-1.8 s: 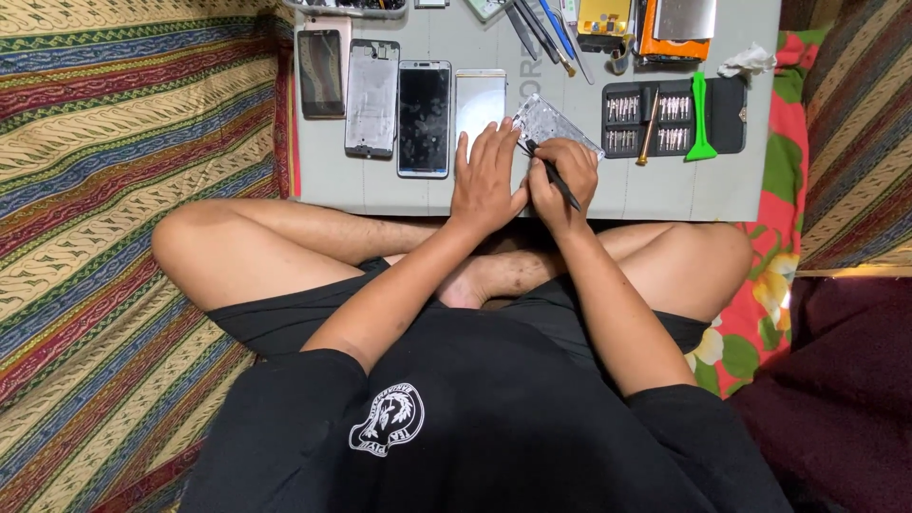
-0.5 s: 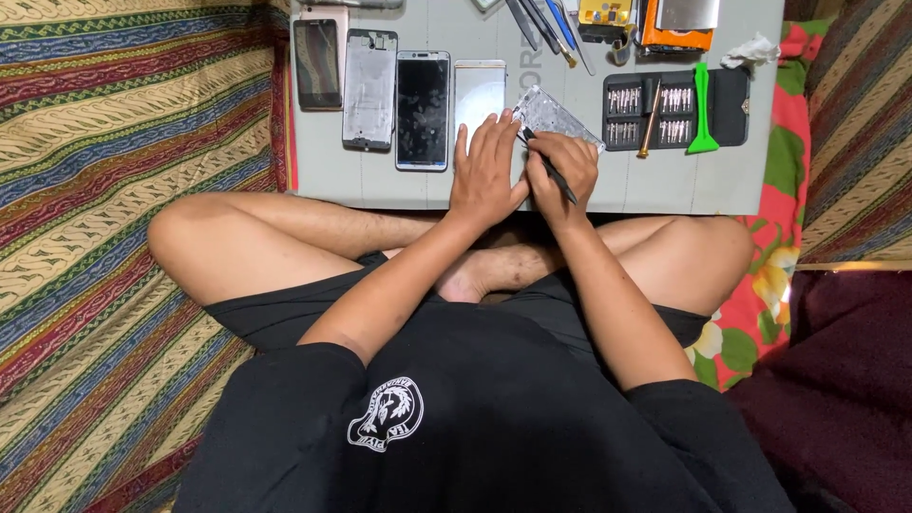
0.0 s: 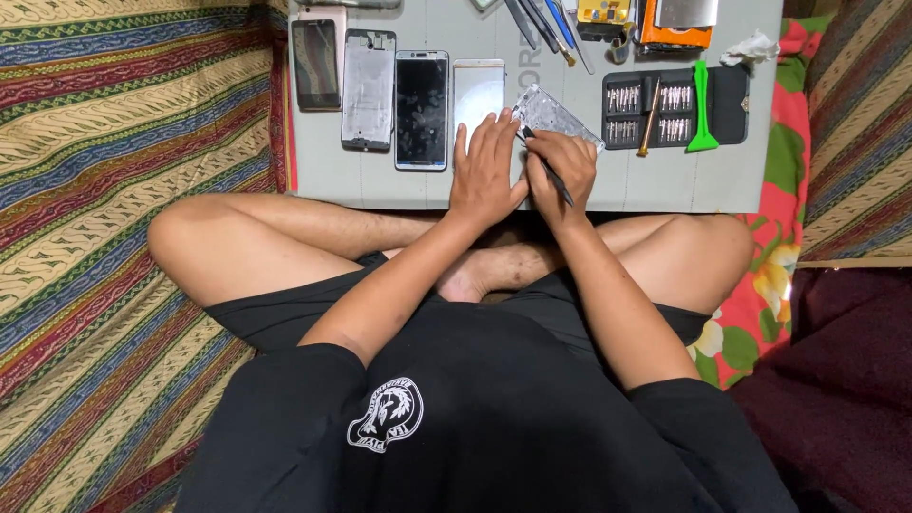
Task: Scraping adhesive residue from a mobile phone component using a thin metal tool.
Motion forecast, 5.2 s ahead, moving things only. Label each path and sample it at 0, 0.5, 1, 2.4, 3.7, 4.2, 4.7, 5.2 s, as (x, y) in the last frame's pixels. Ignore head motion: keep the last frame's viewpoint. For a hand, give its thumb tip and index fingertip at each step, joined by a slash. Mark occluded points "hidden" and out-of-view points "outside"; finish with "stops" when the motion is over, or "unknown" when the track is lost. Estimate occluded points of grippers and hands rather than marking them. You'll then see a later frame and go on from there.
thin black scraping tool: (549, 168) (552, 167) (555, 168) (565, 151) (569, 162) (565, 163) (556, 164) (557, 159)
left hand: (523, 173)/(518, 122) (523, 172)/(517, 122) (524, 169)/(516, 122) (520, 144)/(515, 112) (519, 119)/(516, 116) (510, 122)/(509, 121) (518, 95)/(516, 86) (516, 119)/(522, 108)
right hand: (532, 146)/(525, 144) (534, 144)/(525, 142) (535, 143)/(526, 142) (535, 135)/(544, 140) (553, 137)/(552, 133) (547, 141)/(549, 139) (539, 149)/(537, 146) (539, 145)/(538, 138)

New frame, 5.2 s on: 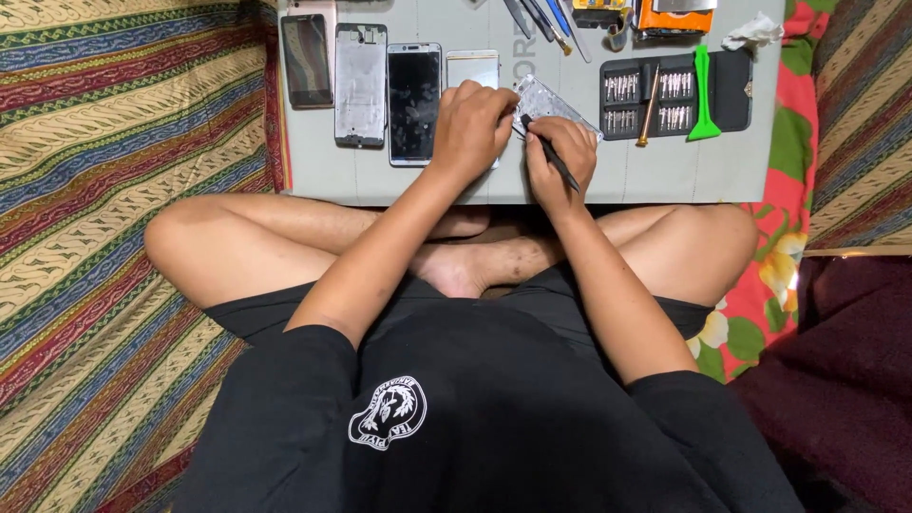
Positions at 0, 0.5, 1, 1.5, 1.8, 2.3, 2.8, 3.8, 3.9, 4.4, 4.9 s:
thin black scraping tool: (550, 152) (545, 151) (551, 151) (546, 147) (547, 146) (549, 147) (548, 145) (562, 137) (561, 134) (569, 132) (575, 127)
silver phone frame component: (551, 115) (554, 117) (552, 117) (553, 117) (552, 116) (552, 116) (550, 116) (541, 138) stops
left hand: (507, 112)/(513, 101) (508, 122)/(514, 105) (507, 122)/(511, 104) (507, 122)/(511, 106) (506, 123)/(512, 106) (506, 123)/(510, 108) (506, 123)/(510, 105) (530, 150)/(512, 97) stops
right hand: (531, 138)/(531, 131) (528, 135)/(526, 128) (530, 134)/(530, 130) (526, 131)/(526, 124) (526, 131)/(525, 124) (528, 130)/(528, 126) (526, 127)/(528, 118) (539, 124)/(543, 116) (538, 120)/(544, 113) (545, 117)/(546, 109) (551, 115)/(550, 109)

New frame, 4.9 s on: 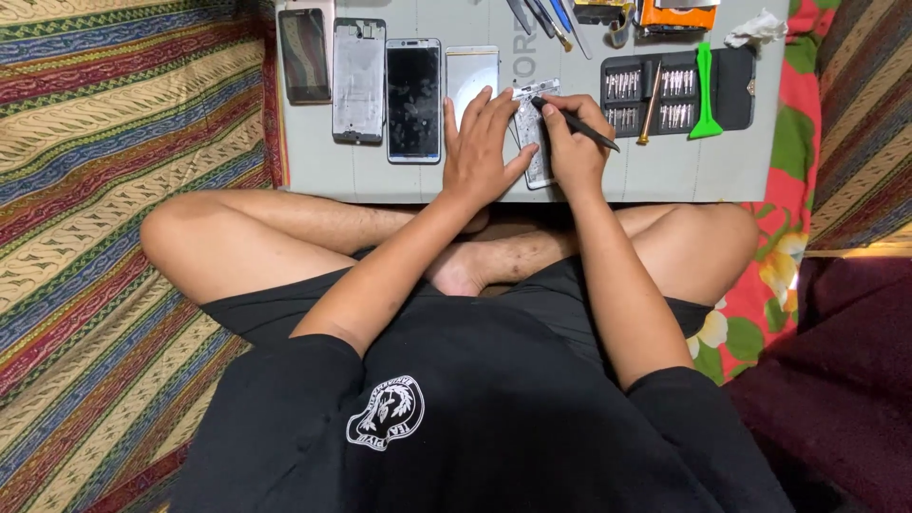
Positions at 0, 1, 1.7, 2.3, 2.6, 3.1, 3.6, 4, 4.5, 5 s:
thin black scraping tool: (576, 124) (586, 85) (584, 71) (587, 85) (583, 85) (580, 86) (581, 88) stops
right hand: (551, 112)/(550, 106) (562, 86)/(570, 83) (557, 81)/(562, 78) (568, 85)/(570, 84) (560, 88)/(562, 86) (555, 87)/(558, 88) (555, 88)/(556, 89) (555, 89)/(557, 92) (561, 90)/(560, 92) (559, 92)/(558, 99)

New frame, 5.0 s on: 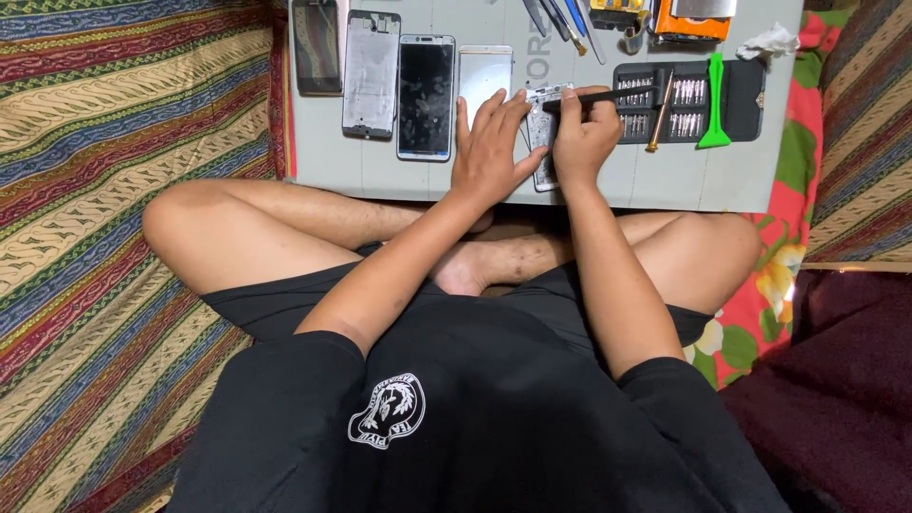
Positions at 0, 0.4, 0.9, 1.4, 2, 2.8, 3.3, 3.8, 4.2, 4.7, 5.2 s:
thin black scraping tool: (597, 97) (591, 97) (587, 100) (590, 110) (585, 113) (578, 113) (556, 137) (548, 146) stops
right hand: (572, 93)/(570, 101) (563, 95)/(560, 101) (558, 95)/(558, 104) (561, 99)/(562, 110) (560, 98)/(559, 110) (551, 98)/(556, 108) (540, 121)/(548, 121) stops

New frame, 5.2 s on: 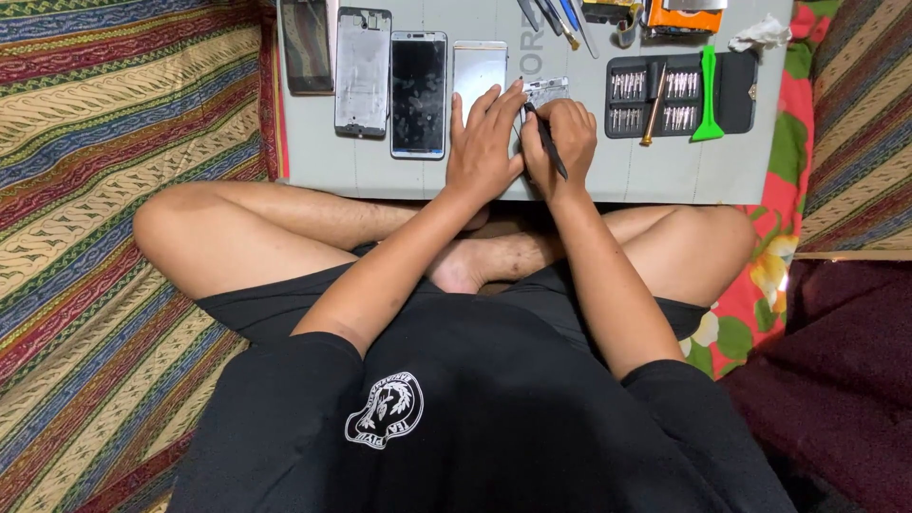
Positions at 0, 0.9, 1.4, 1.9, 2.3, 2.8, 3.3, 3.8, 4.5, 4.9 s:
thin black scraping tool: (546, 141) (547, 137) (554, 134) (568, 129) (567, 130) (568, 128) (565, 128) (556, 130) stops
right hand: (531, 118)/(537, 121) (532, 112)/(538, 117) (538, 112)/(543, 116) (547, 108)/(549, 114) (546, 109)/(547, 111) (547, 105)/(549, 110) (545, 104)/(547, 112) (537, 113)/(543, 110) stops

